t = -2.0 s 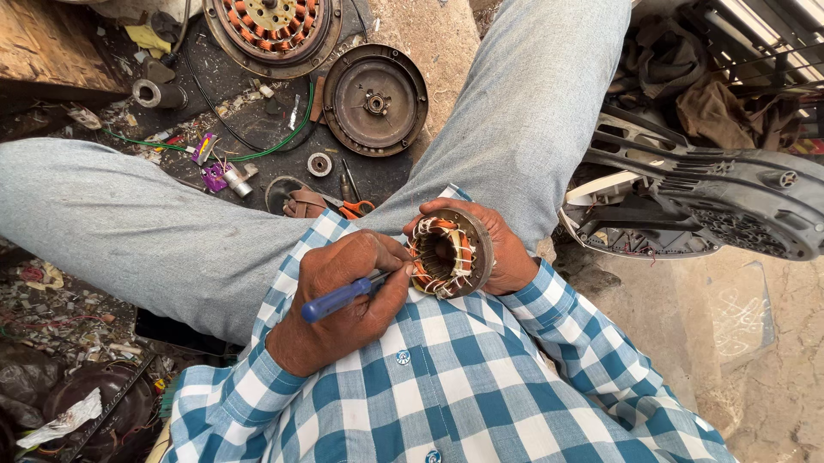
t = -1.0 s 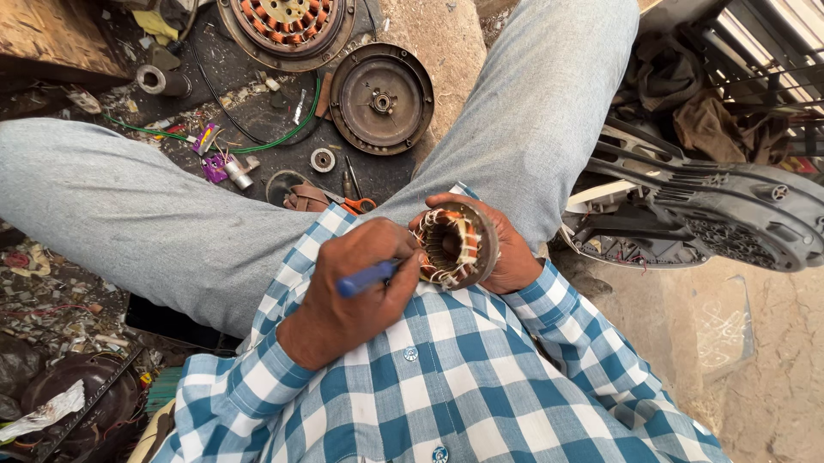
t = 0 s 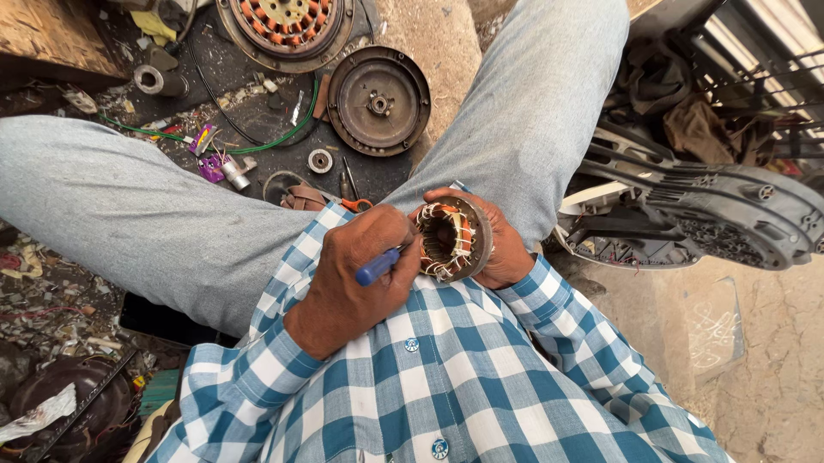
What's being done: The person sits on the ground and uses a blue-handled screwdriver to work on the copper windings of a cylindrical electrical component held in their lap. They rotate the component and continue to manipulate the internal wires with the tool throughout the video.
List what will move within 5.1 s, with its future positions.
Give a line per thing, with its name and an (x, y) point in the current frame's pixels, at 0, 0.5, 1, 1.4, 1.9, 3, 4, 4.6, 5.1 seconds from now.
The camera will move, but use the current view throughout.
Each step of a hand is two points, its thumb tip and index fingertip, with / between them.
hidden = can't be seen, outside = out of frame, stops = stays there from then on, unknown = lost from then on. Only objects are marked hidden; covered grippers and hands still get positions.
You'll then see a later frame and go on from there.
small cylindrical motor stator with copper windings: (452, 239) (451, 232) (452, 234) (453, 233) (456, 233) (459, 244) (474, 241) (461, 265) (459, 263)
blue-handled screwdriver: (385, 262) (355, 249) (381, 250) (336, 248) (390, 269) (314, 257) (352, 267) (392, 300) (382, 306)
left hand: (419, 239)/(402, 242) (410, 231)/(393, 235) (417, 228)/(406, 231) (402, 230)/(384, 233) (429, 250)/(413, 249) (387, 235)/(373, 237) (424, 256)/(409, 248) (438, 280)/(426, 277) (422, 275)/(410, 278)
right hand: (450, 228)/(430, 193) (455, 220)/(428, 191) (451, 218)/(428, 192) (454, 222)/(432, 192) (453, 216)/(428, 195) (462, 231)/(442, 205) (479, 234)/(452, 199) (456, 260)/(431, 228) (454, 259)/(431, 225)

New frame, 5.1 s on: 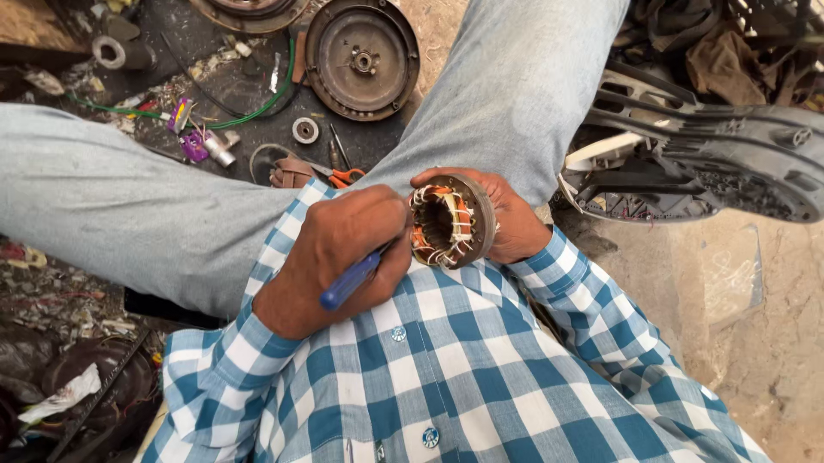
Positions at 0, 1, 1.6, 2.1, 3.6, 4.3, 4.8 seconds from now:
blue-handled screwdriver: (362, 271) (377, 270) (363, 275) (345, 268) (377, 284) (366, 288) (327, 253)
left hand: (406, 236)/(390, 240) (421, 243)/(400, 245) (412, 243)/(398, 241) (402, 241)/(386, 248) (419, 252)/(411, 254) (416, 249)/(402, 255) (392, 221)/(372, 223)
right hand: (444, 218)/(420, 183) (440, 236)/(418, 192) (447, 229)/(425, 188) stops

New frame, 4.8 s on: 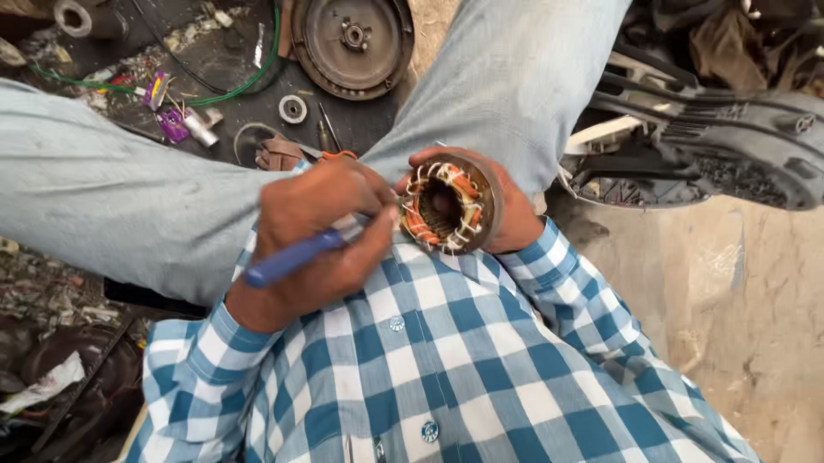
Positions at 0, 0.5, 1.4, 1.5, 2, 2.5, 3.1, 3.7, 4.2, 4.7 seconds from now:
small cylindrical motor stator with copper windings: (449, 203) (448, 211) (455, 217) (453, 217) (455, 221) (450, 222) (447, 225) (447, 222) (452, 224) (441, 220)
blue-handled screwdriver: (319, 247) (334, 247) (357, 261) (364, 274) (342, 266) (367, 278) (342, 279) (350, 284) (331, 288) (362, 294)
left hand: (389, 212)/(368, 216) (397, 215)/(375, 229) (418, 230)/(399, 227) (411, 235)/(399, 236) (409, 236)/(390, 240) (420, 240)/(402, 241) (406, 246)/(388, 252) (400, 246)/(386, 252) (400, 246)/(380, 256) (398, 252)/(389, 250)
right hand: (444, 226)/(418, 168) (439, 233)/(419, 168) (452, 229)/(420, 175) (457, 234)/(435, 172) (447, 236)/(415, 180) (434, 244)/(411, 183) (445, 236)/(412, 187) (446, 256)/(412, 187) (447, 232)/(414, 180) (438, 220)/(411, 184)

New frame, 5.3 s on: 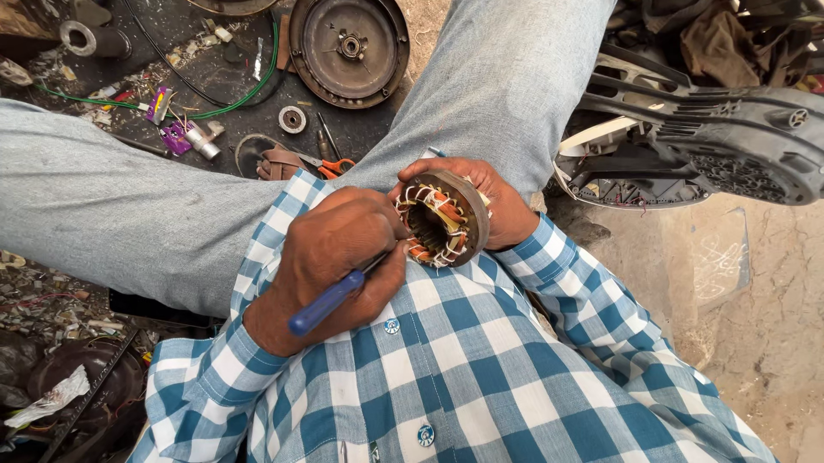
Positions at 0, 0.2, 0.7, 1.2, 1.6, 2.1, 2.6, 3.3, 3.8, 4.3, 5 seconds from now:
blue-handled screwdriver: (344, 288) (363, 287) (348, 293) (320, 305) (369, 302) (359, 306) (346, 305) (339, 270) (360, 271) (338, 262) (330, 246)
left hand: (404, 246)/(388, 250) (410, 245)/(401, 245) (394, 250)/(383, 254) (394, 259)/(368, 270) (418, 261)/(411, 261) (399, 272)/(390, 272) (399, 276)/(390, 258) (403, 230)/(389, 228) (399, 224)/(386, 229) (400, 218)/(380, 221) (397, 213)/(377, 219)
right hand: (440, 232)/(406, 180) (440, 235)/(409, 180) (435, 235)/(404, 179) (450, 220)/(424, 181) (448, 216)/(421, 179) (442, 229)/(412, 181) (437, 188)/(408, 157) (444, 218)/(422, 159) (440, 203)/(417, 157) (438, 205)/(418, 154) (441, 197)/(419, 156)

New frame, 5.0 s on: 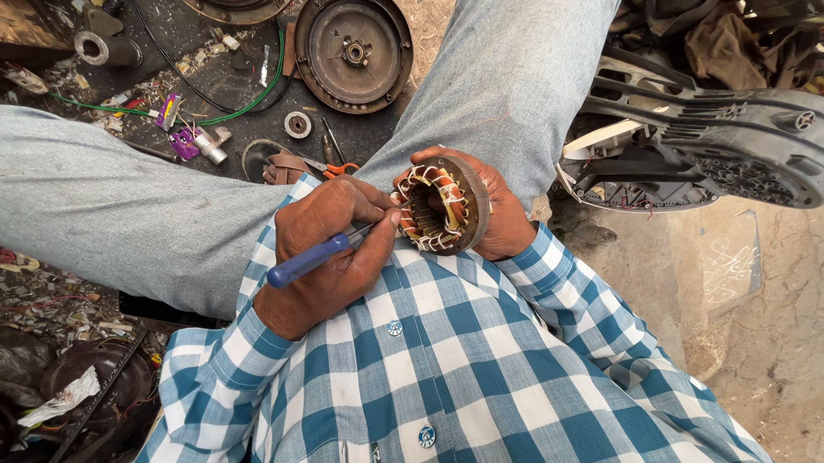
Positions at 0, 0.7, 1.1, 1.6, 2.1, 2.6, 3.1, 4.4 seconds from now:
small cylindrical motor stator with copper windings: (442, 206) (440, 198) (445, 195) (441, 201) (418, 208) (446, 199) (463, 196) (476, 201)
blue-handled screwdriver: (331, 247) (355, 248) (336, 242) (351, 247) (345, 249) (364, 230) (391, 254) (300, 200)
left hand: (397, 214)/(376, 221) (401, 207)/(385, 216) (399, 209)/(376, 212) (394, 210)/(378, 212) (382, 218)/(370, 220) (407, 205)/(393, 207) (436, 217)/(426, 216) (376, 187)/(366, 182)
right hand: (443, 198)/(421, 157) (443, 190)/(420, 153) (447, 183)/(419, 153) (443, 189)/(416, 157) (420, 192)/(398, 172) (442, 201)/(423, 161) (469, 184)/(451, 145) (475, 201)/(462, 155)

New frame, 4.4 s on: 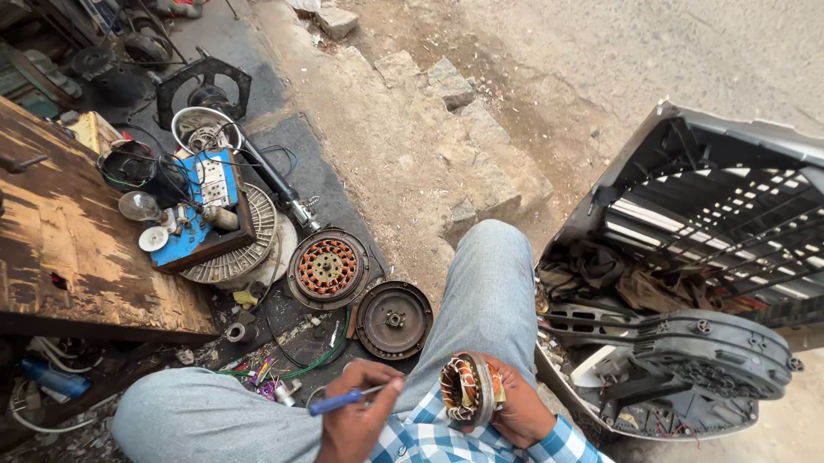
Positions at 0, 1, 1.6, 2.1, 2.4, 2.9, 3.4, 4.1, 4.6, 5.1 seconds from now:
small cylindrical motor stator with copper windings: (469, 391) (472, 403) (472, 403) (462, 366) (469, 381) (463, 398) stops
blue-handled screwdriver: (349, 397) (422, 415) (397, 415) (374, 418) (394, 422) (392, 422) (407, 430) (407, 430) (384, 422) (391, 431)
left hand: (397, 385)/(390, 382) (455, 415)/(449, 405) (437, 390)/(430, 385) (426, 374)/(417, 371) (437, 392)/(430, 387) (431, 399)/(422, 396) (439, 405)/(430, 400) (432, 403)/(421, 403) (426, 402)/(413, 403) (427, 406)/(415, 405)
right hand: (467, 390)/(453, 359) (467, 401)/(456, 371) (476, 382)/(458, 368) (453, 386)/(446, 336) (458, 408)/(440, 350) (461, 395)/(442, 368) (461, 403)/(444, 372) (464, 406)/(446, 369) (464, 402)/(448, 365) (465, 411)/(450, 367)

